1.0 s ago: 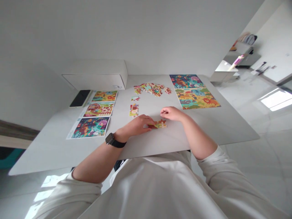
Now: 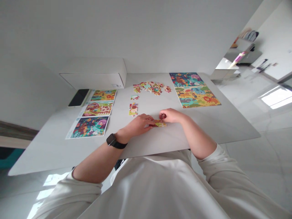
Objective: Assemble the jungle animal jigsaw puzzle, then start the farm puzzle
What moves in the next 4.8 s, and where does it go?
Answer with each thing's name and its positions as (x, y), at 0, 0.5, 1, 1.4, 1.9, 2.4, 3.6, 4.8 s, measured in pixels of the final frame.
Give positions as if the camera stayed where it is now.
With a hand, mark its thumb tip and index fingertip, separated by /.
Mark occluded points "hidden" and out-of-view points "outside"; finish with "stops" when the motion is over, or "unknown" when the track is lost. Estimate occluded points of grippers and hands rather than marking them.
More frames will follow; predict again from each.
pink pig puzzle piece: hidden hidden hidden hidden hidden hidden (147, 101) (149, 114)
left hand: (152, 126)/(157, 126) (151, 126)/(159, 124) (153, 127)/(159, 124) (130, 99)/(131, 110) (133, 85)/(134, 82) (134, 87)/(136, 87) (144, 101)/(143, 104) (149, 117)/(151, 112)
right hand: (162, 122)/(160, 120) (162, 122)/(160, 120) (162, 122)/(160, 121) (157, 113)/(160, 116) (157, 112)/(157, 115) (163, 107)/(162, 109) (156, 101)/(154, 104) (152, 111)/(154, 116)

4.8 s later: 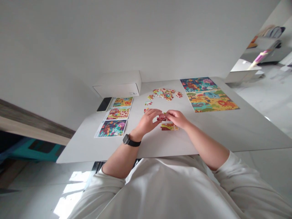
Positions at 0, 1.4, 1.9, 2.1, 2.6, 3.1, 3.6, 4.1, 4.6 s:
pink pig puzzle piece: (162, 117) (155, 128) (158, 127) stops
left hand: (162, 121)/(164, 115) (157, 130)/(160, 129) (161, 128)/(163, 129) (160, 128)/(162, 129) (161, 120)/(157, 125) (154, 96)/(156, 100) (152, 91)/(153, 91) (153, 95)/(157, 92) (153, 94)/(155, 91)
right hand: (165, 115)/(166, 119) (166, 120)/(166, 121) (174, 128)/(173, 123) (175, 129)/(173, 124) (173, 118)/(173, 116) (174, 90)/(174, 91) (171, 87)/(170, 88) (164, 97)/(160, 95) (163, 96)/(161, 94)

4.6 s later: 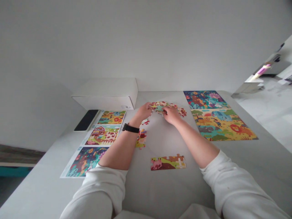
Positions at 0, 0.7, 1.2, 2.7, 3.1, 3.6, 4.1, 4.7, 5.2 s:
pale green puzzle piece: (159, 108) (159, 112) (161, 107) (163, 110) (165, 115) (173, 120) stops
left hand: (151, 110)/(154, 106) (159, 112)/(156, 109) (159, 110)/(158, 108) (161, 109)/(158, 111) (162, 113)/(161, 115) (156, 107)/(155, 109) (145, 107)/(144, 107) (162, 121)/(164, 117) (146, 115)/(147, 115)
right hand: (164, 112)/(161, 110) (161, 116)/(159, 110) (164, 106)/(164, 107) (174, 117)/(169, 117) (167, 111)/(165, 110) (174, 119)/(176, 120) (173, 120)/(173, 120) (167, 122)/(167, 122) (177, 120)/(175, 120)

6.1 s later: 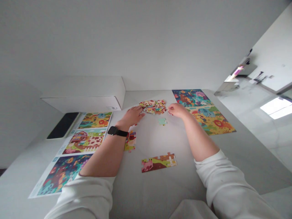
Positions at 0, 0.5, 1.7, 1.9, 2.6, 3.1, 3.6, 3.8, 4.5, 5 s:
brown puzzle piece with white fence: hidden hidden hidden hidden hidden hidden hidden hidden (157, 104) (156, 111)
left hand: (142, 114)/(144, 109) (137, 111)/(135, 106) (149, 119)/(151, 114) (149, 118)/(152, 112) (150, 110)/(150, 109) (143, 105)/(139, 104) (150, 107)/(149, 109) (148, 106)/(148, 109) (152, 107)/(153, 107) (154, 109)/(150, 110)
right hand: (170, 111)/(168, 112) (169, 111)/(168, 111) (159, 115)/(153, 113) (158, 114)/(154, 111) (158, 114)/(153, 110) (158, 115)/(152, 109) (158, 114)/(151, 110) (158, 114)/(152, 110) (160, 104)/(160, 103) (158, 113)/(160, 106)

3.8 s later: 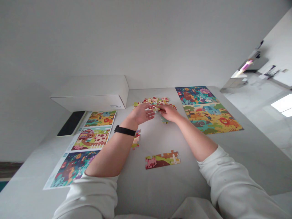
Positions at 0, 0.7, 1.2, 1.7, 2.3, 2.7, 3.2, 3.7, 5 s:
green puzzle piece with white fence post: (175, 158) (175, 158) (175, 158) (175, 158) (175, 158) (175, 158) (175, 158) (175, 158) (162, 161)
brown puzzle piece with white fence: hidden (160, 102) (159, 110) (169, 141) (174, 141) (177, 148) (187, 157) (187, 156) (185, 158)
left hand: (151, 104)/(151, 107) (155, 105)/(156, 105) (157, 106)/(153, 108) (165, 140)/(161, 140) (164, 139)/(162, 136) (168, 148)/(167, 137) (171, 164)/(179, 157) (169, 160)/(179, 156) (158, 164)/(167, 156)
right hand: (161, 112)/(155, 108) (163, 102)/(163, 101) (161, 110)/(163, 104) (172, 139)/(171, 130) (175, 140)/(176, 134) (176, 146)/(175, 139) (183, 156)/(184, 149) stops

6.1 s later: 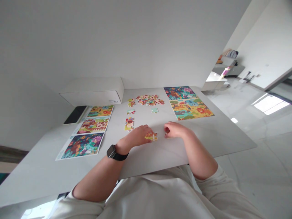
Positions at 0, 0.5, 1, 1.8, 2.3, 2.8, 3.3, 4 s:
left hand: (150, 141)/(152, 134) (155, 141)/(157, 136) (148, 118)/(142, 127) (138, 93)/(140, 92) (143, 109)/(146, 106) (141, 108)/(142, 105) (145, 111)/(147, 107) (146, 110)/(142, 107)
right hand: (166, 137)/(166, 132) (167, 137)/(166, 133) (162, 129)/(165, 130) (159, 96)/(154, 92) (153, 106)/(150, 106) (154, 105)/(152, 105) (153, 106)/(151, 107) (152, 105)/(148, 106)

